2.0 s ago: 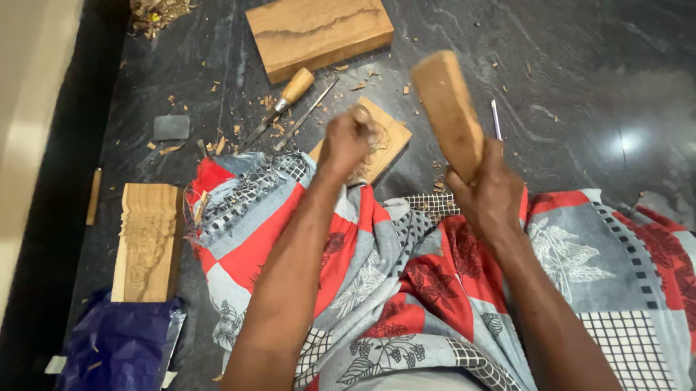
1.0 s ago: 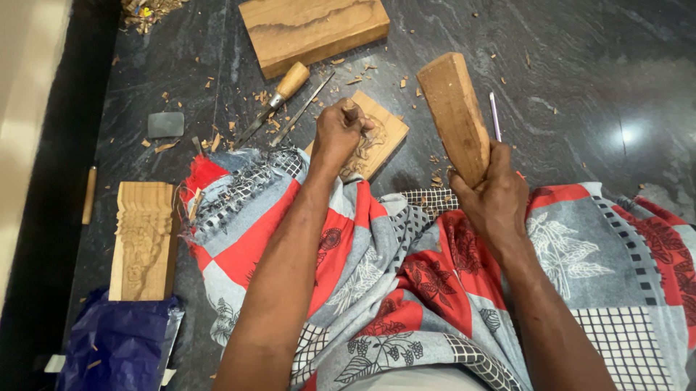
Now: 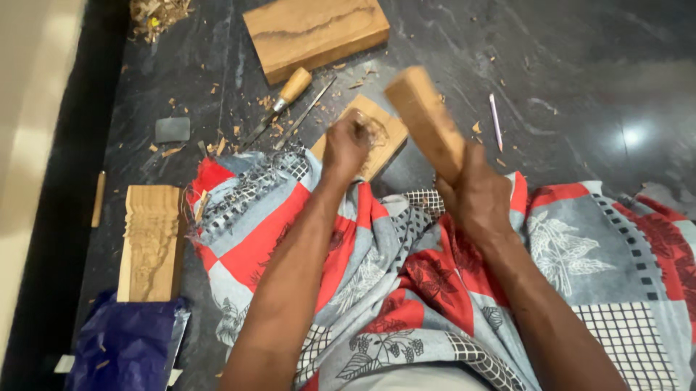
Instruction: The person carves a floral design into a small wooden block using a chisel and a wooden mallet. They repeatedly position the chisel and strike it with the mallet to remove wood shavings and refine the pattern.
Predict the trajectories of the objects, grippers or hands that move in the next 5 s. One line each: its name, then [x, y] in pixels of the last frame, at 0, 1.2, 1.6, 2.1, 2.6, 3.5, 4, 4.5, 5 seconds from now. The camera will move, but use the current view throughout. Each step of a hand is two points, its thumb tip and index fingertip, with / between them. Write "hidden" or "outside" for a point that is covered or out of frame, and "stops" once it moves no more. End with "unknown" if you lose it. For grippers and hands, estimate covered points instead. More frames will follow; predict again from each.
wooden block mallet: [428, 126] [448, 121] [447, 121] [446, 121] [434, 123] [446, 120] [423, 134] [445, 123] [448, 121]
small chisel with dark wooden handle: [361, 123] [353, 117] [354, 117] [370, 127] [353, 117] [352, 120] [375, 131] [341, 118] [346, 119]
right hand: [438, 179]/[458, 148] [448, 172]/[480, 146] [449, 172]/[479, 146] [447, 172]/[479, 144] [443, 176]/[469, 149] [445, 174]/[478, 146] [435, 177]/[462, 152] [443, 176]/[476, 152] [444, 175]/[478, 151]

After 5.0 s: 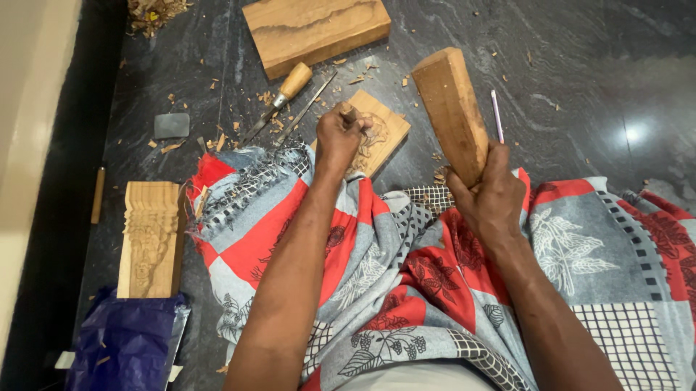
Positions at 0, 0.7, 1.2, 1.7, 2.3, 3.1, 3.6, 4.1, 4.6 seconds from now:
wooden block mallet: [454, 117] [454, 114] [415, 133] [445, 128] [442, 130] [442, 130] [443, 129] [402, 94] [391, 108]
small chisel with dark wooden handle: [348, 115] [365, 119] [370, 126] [328, 118] [339, 110] [335, 113] [334, 114] [348, 120] [351, 124]
left hand: [362, 122]/[362, 121] [366, 126]/[368, 121] [370, 130]/[375, 122] [354, 118]/[348, 113] [358, 115]/[359, 111] [355, 118]/[355, 113] [354, 122]/[354, 113] [361, 130]/[370, 123] [362, 127]/[364, 126]
right hand: [448, 172]/[484, 148] [450, 168]/[487, 141] [446, 181]/[459, 156] [449, 182]/[478, 161] [450, 183]/[475, 157] [450, 182]/[477, 157] [450, 182]/[478, 156] [427, 150]/[454, 114] [436, 136]/[441, 113]

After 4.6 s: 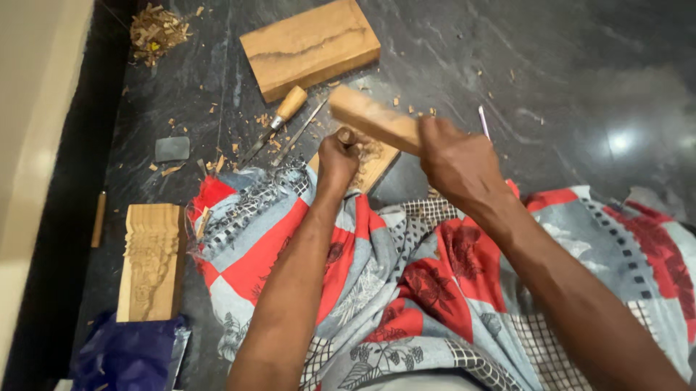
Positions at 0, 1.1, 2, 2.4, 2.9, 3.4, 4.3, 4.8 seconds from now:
wooden block mallet: [383, 123] [441, 173] [417, 151] [453, 150] stops
small chisel with dark wooden handle: [346, 138] [344, 129] [368, 149] [330, 120] [352, 125] [382, 144] [351, 127] [354, 127]
left hand: [356, 141]/[359, 140] [361, 135]/[356, 133] [368, 152]/[367, 149] [348, 127]/[347, 124] [365, 136]/[365, 131] [377, 149]/[384, 146] [365, 134]/[363, 122] [368, 135]/[371, 132]
right hand: [427, 148]/[430, 126] [431, 196]/[437, 197] [427, 187]/[449, 162] [446, 200]/[476, 179] [443, 202]/[470, 187] [443, 200]/[473, 178] stops

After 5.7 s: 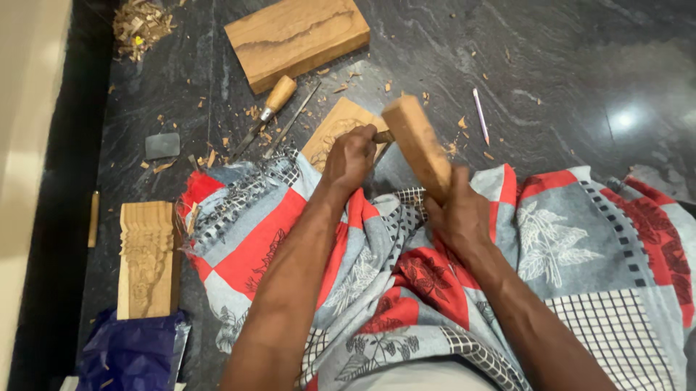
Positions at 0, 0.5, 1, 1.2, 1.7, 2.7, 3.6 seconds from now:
wooden block mallet: [420, 149] [443, 163] [442, 158] [442, 151] [403, 131] [426, 128] [428, 122]
small chisel with dark wooden handle: [382, 138] [335, 113] [346, 112] [349, 113] [368, 127] [255, 70] [260, 47]
left hand: [369, 137]/[373, 133] [351, 118]/[351, 115] [361, 124]/[361, 122] [359, 124]/[361, 122] [370, 131]/[373, 123] [277, 68]/[275, 65] [274, 44]/[274, 44]
right hand: [428, 197]/[450, 167] [428, 192]/[435, 193] [428, 192]/[437, 187] [428, 190]/[442, 178] [417, 174]/[445, 142] [413, 162]/[432, 160] [420, 160]/[444, 145]

